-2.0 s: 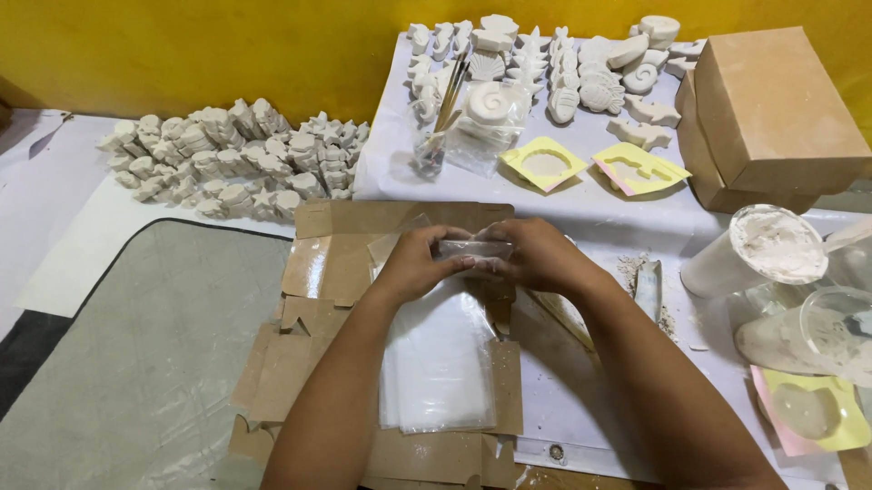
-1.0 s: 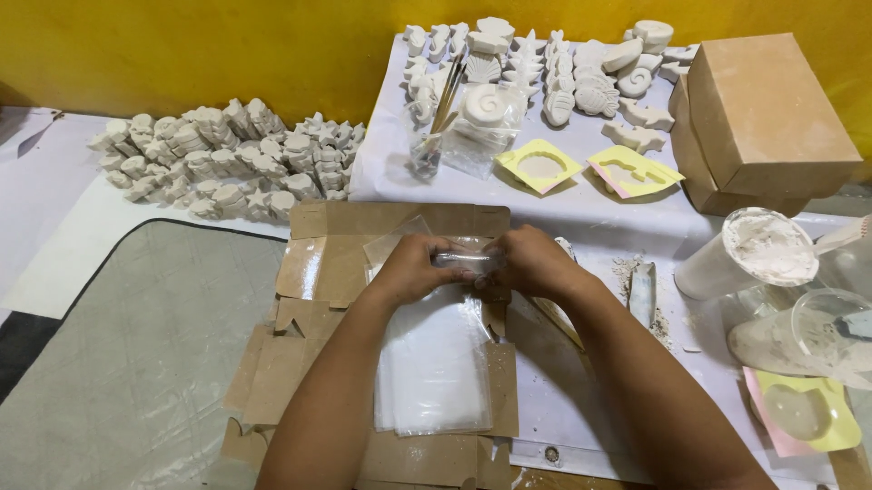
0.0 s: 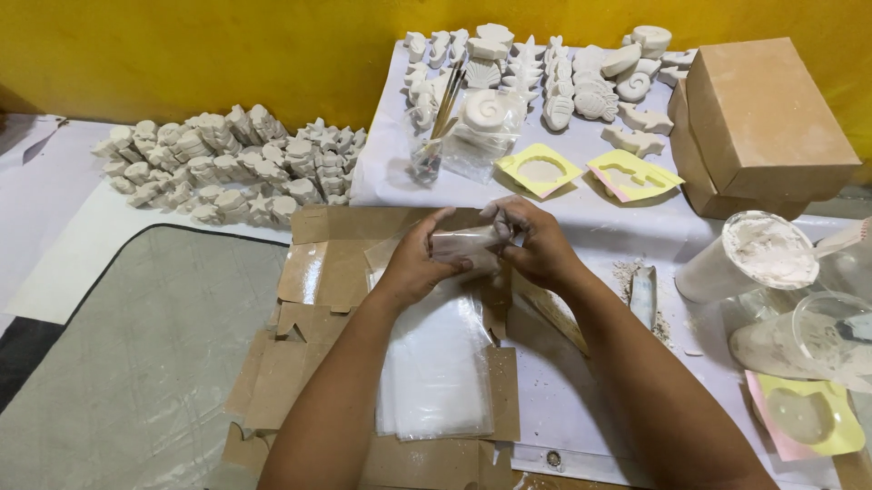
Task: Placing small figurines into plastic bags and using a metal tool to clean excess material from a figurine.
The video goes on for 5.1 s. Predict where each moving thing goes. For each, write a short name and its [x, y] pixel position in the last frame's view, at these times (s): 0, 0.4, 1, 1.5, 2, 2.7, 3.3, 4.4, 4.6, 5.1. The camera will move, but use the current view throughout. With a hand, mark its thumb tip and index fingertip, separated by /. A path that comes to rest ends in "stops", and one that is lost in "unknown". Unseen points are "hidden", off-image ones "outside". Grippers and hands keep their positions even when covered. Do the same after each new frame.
clear plastic bag with a white figurine inside: [467, 248] [472, 239] [470, 242] [470, 250] [472, 254] [477, 256] [473, 253] [476, 260] [475, 259] [469, 273]
left hand: [467, 268]/[450, 205] [468, 249]/[461, 226] [463, 234]/[455, 211] [451, 230]/[418, 194] [440, 226]/[414, 188] [458, 244]/[455, 223] [459, 245]/[457, 233] [454, 232]/[455, 254] [448, 226]/[451, 233] [456, 228]/[461, 228]
right hand: [489, 248]/[503, 238] [479, 246]/[502, 187] [486, 239]/[508, 199] [495, 226]/[503, 191] [489, 220]/[478, 195] [481, 245]/[478, 222] [488, 242]/[490, 228] [478, 235]/[477, 255] [482, 238]/[482, 247] [469, 239]/[478, 248]

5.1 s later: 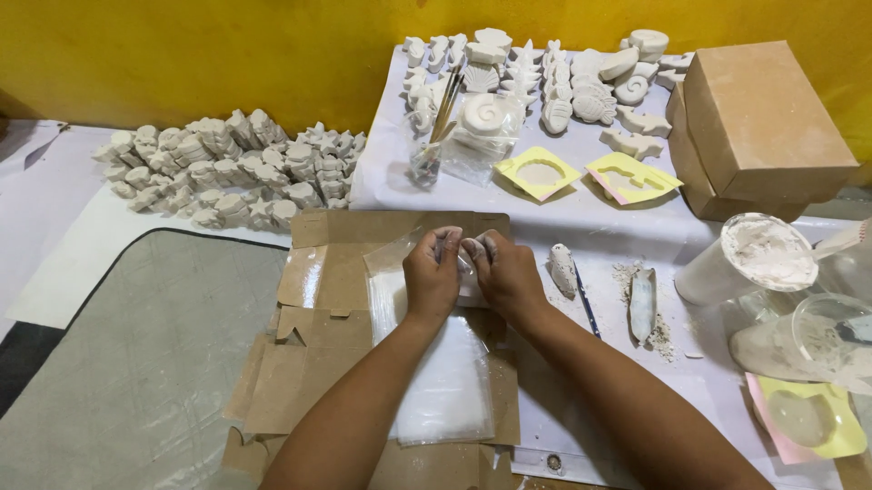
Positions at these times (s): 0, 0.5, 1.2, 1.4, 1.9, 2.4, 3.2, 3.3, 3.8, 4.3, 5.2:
clear plastic bag with a white figurine inside: [467, 276] [468, 274] [465, 264] [462, 257] [461, 260] [460, 267] [465, 257] [467, 258] [470, 247] [475, 236] [466, 240]
left hand: [453, 231]/[459, 232] [453, 232]/[463, 230] [433, 226]/[442, 223] [428, 219]/[434, 214] [434, 242]/[427, 223] [432, 257]/[434, 245] [481, 274]/[469, 240] [481, 272]/[473, 250] [466, 243]/[454, 233] [426, 212]/[434, 218] [472, 237]/[462, 234]
right hand: [467, 242]/[476, 251] [468, 244]/[477, 253] [464, 236]/[466, 251] [468, 251]/[475, 261] [482, 241]/[492, 225] [467, 295]/[471, 257] [483, 275]/[483, 268] [490, 274]/[485, 273] [468, 268]/[474, 245] [478, 245]/[484, 232] [472, 253]/[481, 243]

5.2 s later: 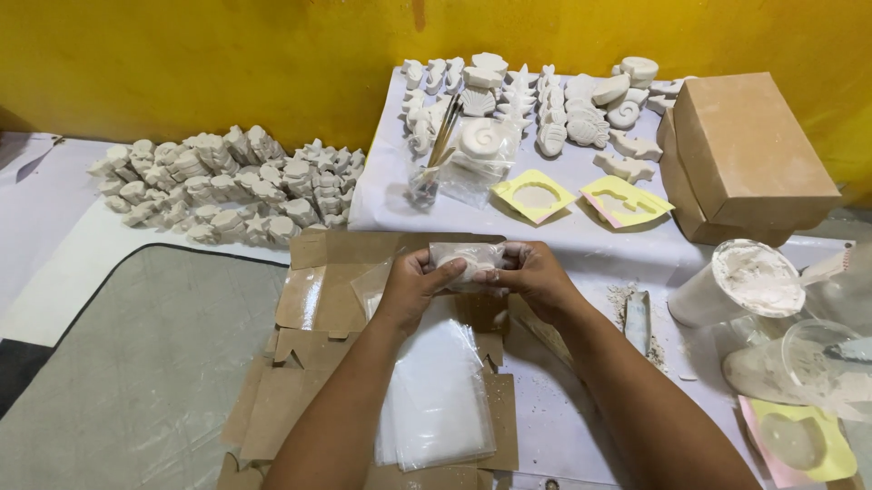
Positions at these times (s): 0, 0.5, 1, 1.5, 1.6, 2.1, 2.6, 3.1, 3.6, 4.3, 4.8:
clear plastic bag with a white figurine inside: [466, 264] [462, 256] [445, 249] [438, 246] [437, 247] [435, 246] [461, 263] [487, 203] [466, 189] stops
yellow mold with a round cavity: [533, 196] [533, 196] [533, 196] [529, 192] [528, 193] [544, 196] [566, 202] stops
left hand: [472, 263]/[462, 259] [464, 254]/[456, 256] [451, 248]/[440, 249] [443, 243]/[429, 245] [439, 244]/[425, 247] [434, 243]/[421, 246] [467, 267]/[455, 266] [419, 239]/[407, 234] [392, 236]/[386, 230] [374, 231]/[400, 253] [380, 235]/[392, 234]
right hand: [472, 278]/[481, 267] [472, 269]/[482, 273] [530, 223]/[538, 220] [531, 218]/[535, 218] [531, 218]/[537, 218] [548, 219]/[552, 224] [461, 257]/[467, 240] [496, 208]/[508, 205] [478, 187]/[514, 169] [465, 214]/[465, 187] [465, 223]/[467, 201]

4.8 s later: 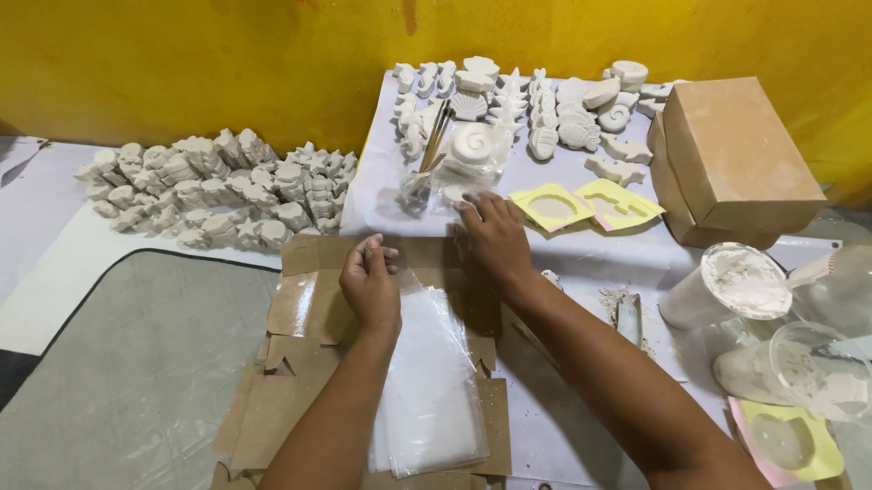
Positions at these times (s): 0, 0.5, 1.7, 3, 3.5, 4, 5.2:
white plaster turtle figurine: [579, 129] [579, 129] [583, 130] [509, 287] [499, 285] [478, 272] [475, 274]
long curled gray metal scraper: [628, 318] [628, 318] [628, 318] [628, 318] [628, 318] [628, 318] [642, 282]
short plaster-coated metal scraper: [550, 279] [550, 279] [550, 279] [550, 279] [550, 279] [554, 282] [587, 286]
left hand: [371, 242]/[383, 240] [366, 237]/[393, 260] [396, 243]/[402, 243] [496, 319]/[497, 265] [489, 302]/[488, 265] [463, 269]/[480, 268] [457, 265]/[487, 271]
right hand: [455, 228]/[457, 206] [476, 272]/[490, 287] [548, 166]/[574, 147] [537, 291]/[506, 294] [534, 288]/[524, 306] [552, 287]/[566, 275] [620, 308]/[643, 286]

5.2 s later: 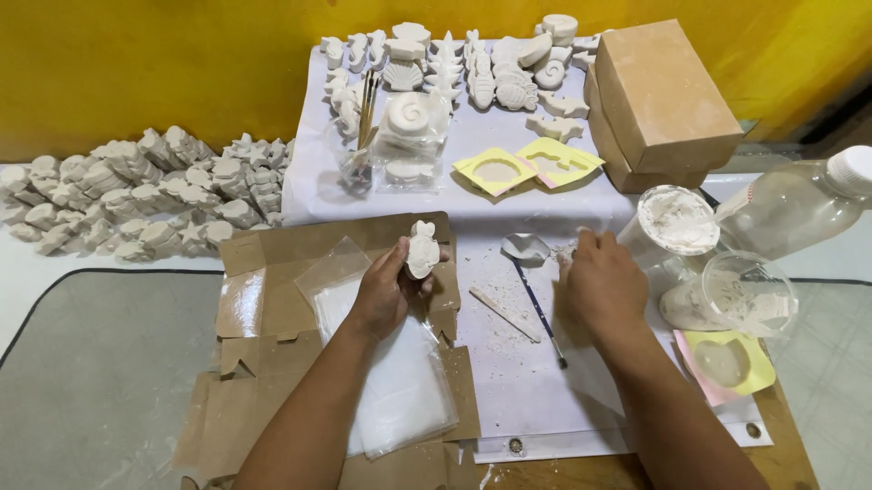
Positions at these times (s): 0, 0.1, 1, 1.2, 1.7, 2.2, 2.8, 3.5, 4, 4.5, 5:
white plaster turtle figurine: [422, 250] [423, 253] [459, 274] [463, 280] [453, 280] [440, 275] [450, 270] [448, 264] [446, 263] [429, 271] [436, 269]
long curled gray metal scraper: [583, 237] [587, 247] [526, 273] [526, 267] [510, 270] [508, 269] [510, 262] [514, 258] [513, 261] [518, 264] [525, 266]
left hand: [403, 244]/[435, 246] [403, 241]/[435, 242] [456, 285]/[471, 260] [468, 290]/[477, 266] [435, 261]/[469, 255] [423, 257]/[460, 250] [431, 261]/[455, 237] [439, 266]/[449, 237] [427, 257]/[449, 238] [407, 247]/[444, 237] [412, 250]/[449, 238]
right hand: [568, 266]/[587, 242] [565, 279]/[593, 247] [502, 275]/[510, 274] [510, 272]/[509, 249] [530, 261]/[496, 242] [520, 274]/[489, 243] [496, 277]/[494, 252] [484, 293]/[510, 231] [507, 294]/[504, 242] [480, 308]/[512, 236] [502, 274]/[507, 262]

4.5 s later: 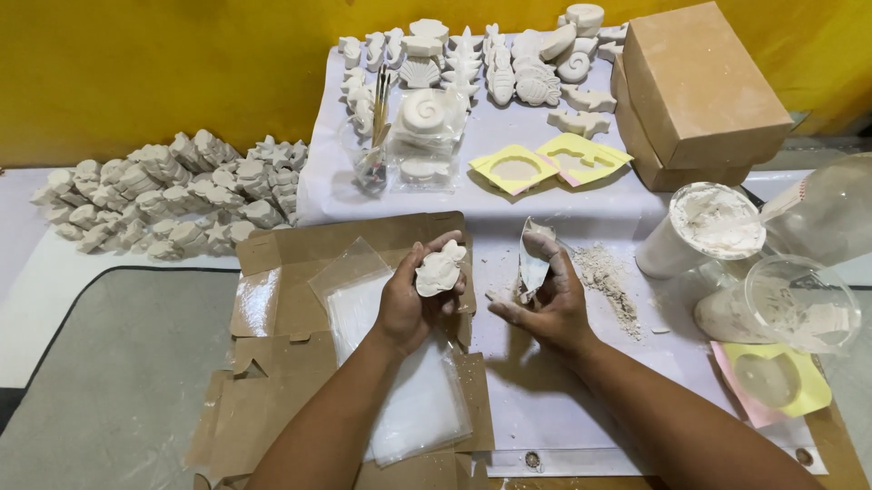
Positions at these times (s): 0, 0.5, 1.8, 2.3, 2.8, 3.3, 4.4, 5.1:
white plaster turtle figurine: [440, 269] [448, 267] [483, 277] [483, 276] [488, 281] [489, 283] [471, 269] [474, 279]
long curled gray metal scraper: [533, 263] [540, 265] [525, 275] [528, 270] [525, 267] [528, 265] [519, 265] [507, 271]
left hand: [417, 244]/[456, 234] [422, 248]/[462, 235] [492, 311]/[480, 233] [493, 312]/[480, 238] [495, 317]/[491, 254] [492, 319]/[494, 255] [477, 289]/[474, 243] [479, 303]/[476, 262]
right hand: [493, 309]/[529, 233] [517, 274]/[522, 261] [496, 286]/[505, 272] [509, 280]/[512, 269] [494, 281]/[504, 277] [503, 285]/[511, 278] [516, 282]/[525, 272] [504, 281]/[506, 265]

